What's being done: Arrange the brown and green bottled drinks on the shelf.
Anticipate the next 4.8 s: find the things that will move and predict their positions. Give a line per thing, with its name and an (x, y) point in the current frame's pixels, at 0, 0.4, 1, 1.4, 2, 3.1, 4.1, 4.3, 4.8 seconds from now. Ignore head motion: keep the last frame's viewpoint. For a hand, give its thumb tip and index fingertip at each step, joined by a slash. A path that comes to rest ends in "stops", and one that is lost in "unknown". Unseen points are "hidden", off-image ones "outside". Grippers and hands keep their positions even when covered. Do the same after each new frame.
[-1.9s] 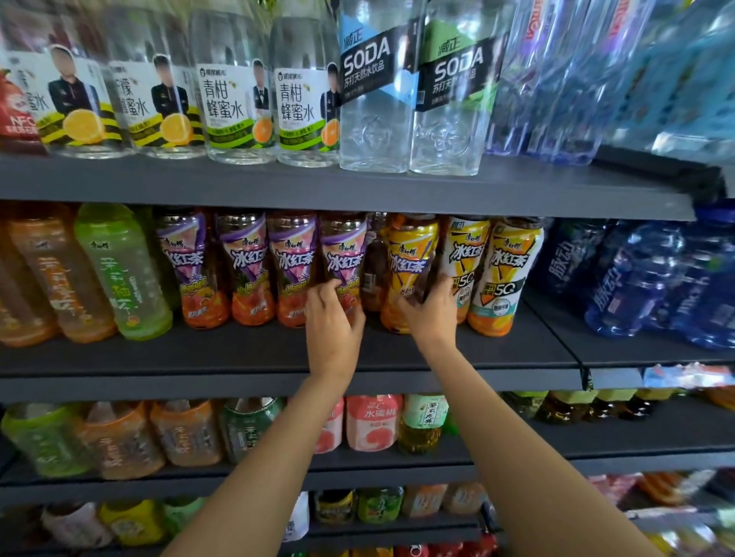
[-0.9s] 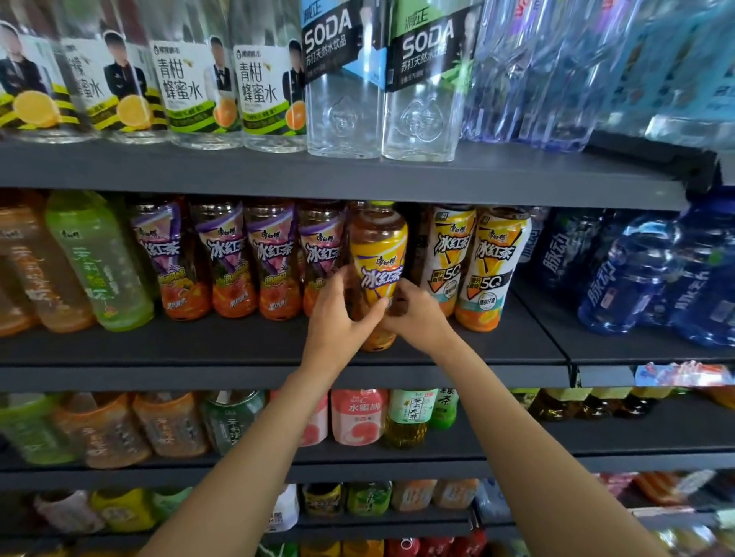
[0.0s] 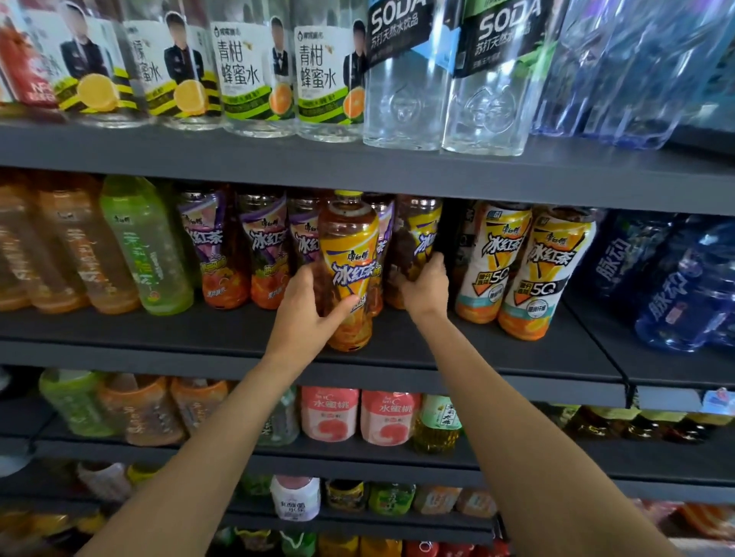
yellow-label iced tea bottle: (348, 270) (340, 266) (332, 266) (330, 265) (329, 265) (335, 265) (442, 265) stops
yellow-label iced tea bottle: (413, 247) (398, 267) (385, 271) (385, 271) (385, 271) (435, 250) hidden hidden hidden
yellow-label iced tea bottle: hidden hidden (420, 225) (419, 227) (429, 236) hidden hidden hidden hidden
left hand: (357, 294)/(328, 266) (355, 290)/(320, 263) (350, 288)/(309, 266) (349, 289)/(310, 265) (348, 290)/(308, 264) (348, 290)/(311, 264) (445, 288)/(412, 263) (406, 296)/(377, 270) (380, 282)/(339, 263)
right hand: (393, 271)/(423, 261) (373, 304)/(413, 283) (411, 258)/(427, 245) (413, 258)/(424, 251) (417, 267)/(437, 253) (410, 274)/(444, 269) (432, 304)/(444, 285) (418, 302)/(446, 287) (412, 301)/(448, 287)

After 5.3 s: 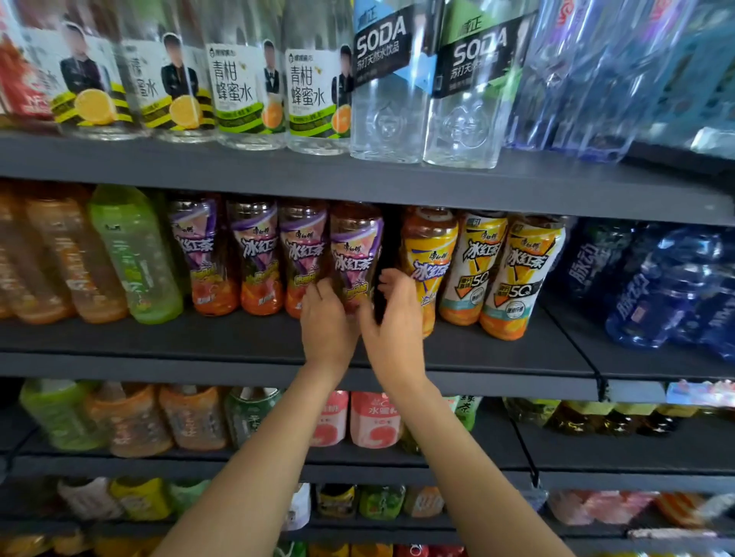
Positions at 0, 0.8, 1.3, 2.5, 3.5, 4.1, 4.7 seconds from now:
purple-label iced tea bottle: (256, 255) (256, 255) (254, 255) (250, 255) (246, 257) (238, 258) (244, 256)
purple-label iced tea bottle: (204, 254) (204, 254) (204, 254) (198, 248) (190, 252) (191, 260) (191, 260)
left hand: (356, 299)/(330, 280) (318, 294)/(279, 277) (267, 285)/(230, 273) (225, 288)/(187, 272) (218, 303)/(177, 291) (239, 322)/(224, 300) (299, 319)/(288, 299)
right hand: (367, 296)/(384, 270) (332, 297)/(365, 282) (309, 296)/(336, 272) (239, 296)/(277, 263) (244, 310)/(270, 288) (319, 307)/(347, 296) (351, 310)/(377, 286)

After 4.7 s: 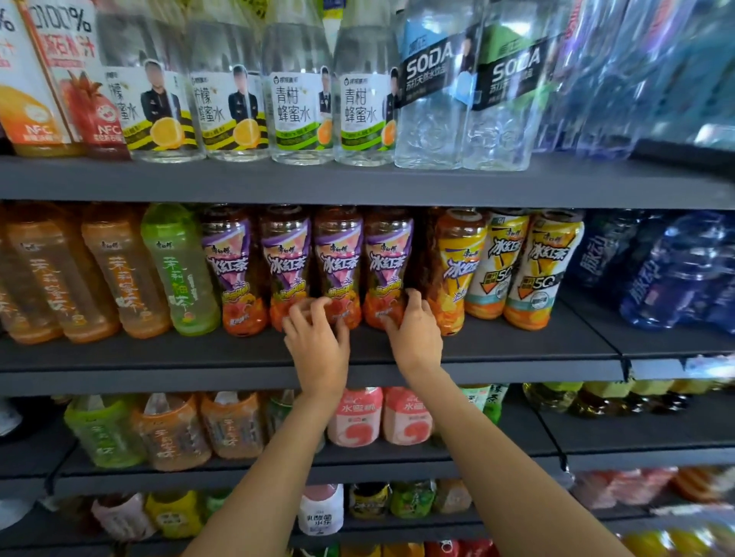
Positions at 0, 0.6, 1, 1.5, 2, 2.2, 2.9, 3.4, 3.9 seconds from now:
yellow and white 5Q tea bottle: (543, 269) (538, 264) (520, 272) (508, 273) (508, 273) (507, 272) (503, 272) (506, 273) (552, 263)
yellow and white 5Q tea bottle: hidden hidden (554, 245) (520, 248) (500, 253) (500, 253) (515, 250) (540, 254) hidden
yellow and white 5Q tea bottle: hidden hidden (563, 239) (563, 239) (533, 235) (532, 236) (547, 237) hidden hidden
left hand: (339, 322)/(327, 303) (518, 292)/(478, 266) (551, 290)/(506, 266) (534, 292)/(498, 271) (534, 293)/(498, 269) (532, 294)/(499, 270) (530, 295)/(497, 273) (534, 294)/(501, 272) (579, 280)/(539, 267)
right hand: (387, 310)/(409, 286) (517, 294)/(542, 279) (536, 310)/(526, 292) (502, 288)/(514, 260) (512, 256)/(514, 241) (514, 256)/(513, 242) (507, 280)/(519, 256) (532, 280)/(541, 262) (557, 320)/(552, 284)

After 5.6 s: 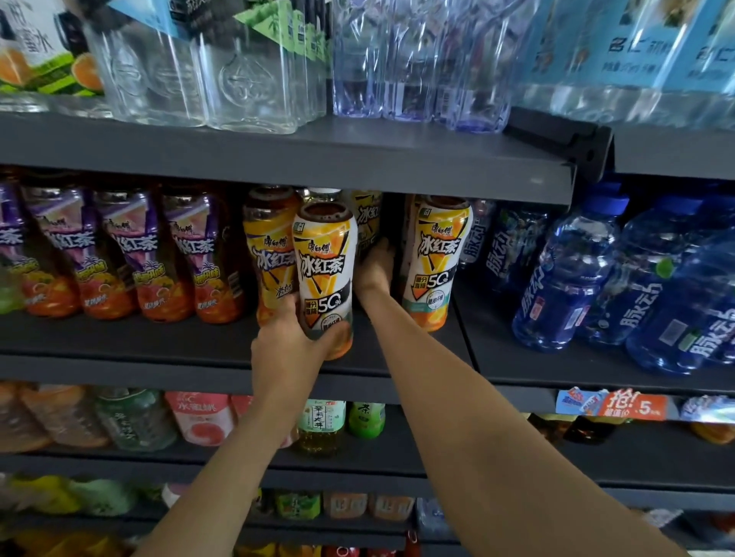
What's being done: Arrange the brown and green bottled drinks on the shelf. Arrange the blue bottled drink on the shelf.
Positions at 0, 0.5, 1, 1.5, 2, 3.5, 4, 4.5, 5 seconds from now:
yellow and white 5Q tea bottle: (325, 276) (325, 275) (351, 259) (363, 258) (365, 257) (370, 262) stops
yellow and white 5Q tea bottle: (366, 227) (369, 233) (380, 235) hidden hidden hidden hidden hidden hidden
blue drink bottle with peach label: (567, 276) (567, 276) (567, 276) (567, 276) (567, 276) (576, 274) (540, 273) (478, 265) (475, 268)
blue drink bottle with lime label: (477, 233) (477, 233) (477, 233) (477, 233) (477, 233) (477, 233) (477, 233) (477, 233) (497, 240)
left hand: (344, 314)/(302, 290) (345, 314)/(300, 289) (370, 300)/(329, 287) (375, 314)/(340, 280) (374, 316)/(340, 274) (461, 324)/(453, 291) (562, 316)/(518, 272) (507, 306)/(457, 274) (506, 306)/(454, 272)
right hand: (355, 256)/(380, 246) (356, 272)/(384, 259) (432, 291)/(470, 264) (414, 313)/(448, 290) (406, 314)/(438, 290) (552, 298)/(591, 277) (543, 306)/(562, 274) (524, 263)/(551, 207) (501, 247)/(548, 191)

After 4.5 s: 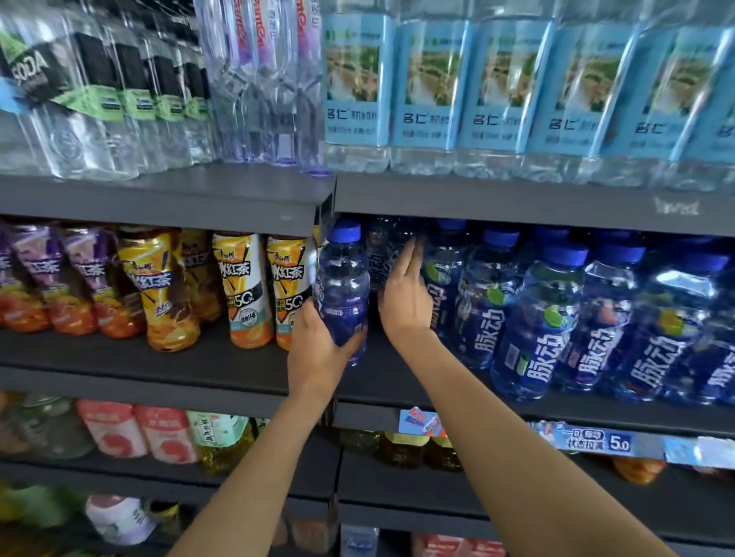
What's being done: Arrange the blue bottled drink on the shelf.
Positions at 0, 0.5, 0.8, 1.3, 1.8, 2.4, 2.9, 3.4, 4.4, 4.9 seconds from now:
blue drink bottle with peach label: (342, 291) (340, 293) (340, 292) (349, 289) (377, 285) (374, 285) (375, 277) (373, 283) (369, 254) (369, 254)
blue drink bottle with lime label: (384, 253) (390, 268) (388, 266) (386, 261) hidden hidden hidden hidden hidden hidden
blue drink bottle with lime label: (485, 301) (485, 301) (485, 301) (485, 301) (490, 296) (487, 294) (463, 293) (416, 304) (377, 304) (378, 305)
blue drink bottle with lime label: (444, 278) (444, 278) (444, 278) (444, 278) (444, 278) (444, 278) (444, 278) (444, 278) (428, 267) (427, 269)
left hand: (363, 328)/(322, 298) (360, 328)/(321, 296) (359, 330)/(317, 295) (367, 329)/(326, 297) (389, 341)/(354, 310) (389, 336)/(344, 309) (392, 328)/(346, 305) (381, 342)/(356, 300) (382, 352)/(361, 312) (381, 351)/(361, 311)
right hand: (394, 289)/(415, 239) (384, 275)/(424, 224) (373, 300)/(405, 277) (416, 304)/(423, 278) (428, 348)/(487, 315) (428, 348)/(484, 317) (435, 327)/(479, 303) (393, 340)/(428, 300) (417, 301)/(441, 283) (458, 316)/(467, 301)

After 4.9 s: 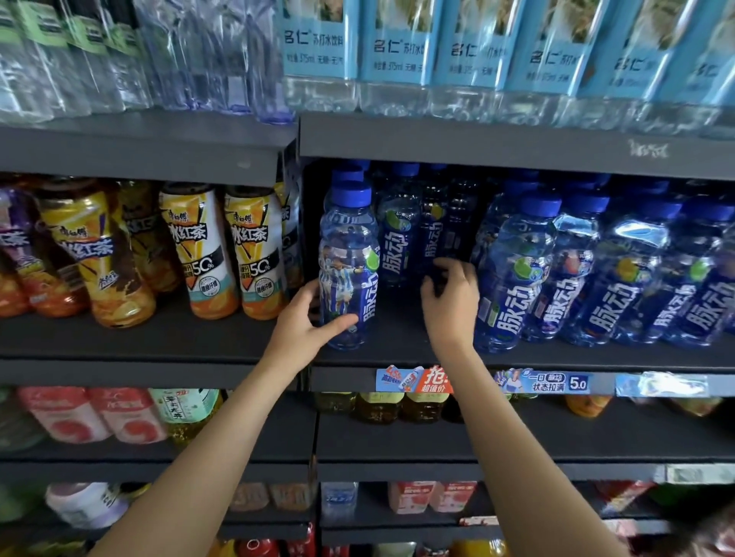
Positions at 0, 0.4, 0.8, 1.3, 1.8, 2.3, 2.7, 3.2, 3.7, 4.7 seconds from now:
blue drink bottle with peach label: (336, 212) (336, 212) (345, 242) (346, 239) (346, 242) (345, 234) (343, 238) stops
blue drink bottle with lime label: (349, 266) (392, 268) (403, 251) (400, 246) stops
blue drink bottle with lime label: (516, 273) (516, 273) (516, 273) (516, 273) (515, 272) (451, 253) (445, 231) (441, 229) (441, 228) hidden
blue drink bottle with lime label: (495, 230) (495, 230) (495, 230) (495, 230) (495, 230) (495, 230) (495, 230) (495, 230) (518, 232) (457, 247)
left hand: (355, 313)/(332, 273) (394, 316)/(377, 278) (354, 291)/(326, 262) (363, 286)/(323, 264) (380, 295)/(361, 264) (387, 277)/(365, 245) (367, 269)/(313, 237) (362, 276)/(323, 244) (365, 277)/(324, 248) (359, 300)/(316, 280)
right hand: (431, 274)/(439, 259) (412, 258)/(415, 244) (381, 272)/(427, 241) (380, 284)/(423, 247) (506, 262)/(562, 231) (430, 277)/(480, 250) (436, 265)/(468, 236) (440, 261)/(459, 234) (486, 247)/(528, 203) (428, 301)/(473, 278)

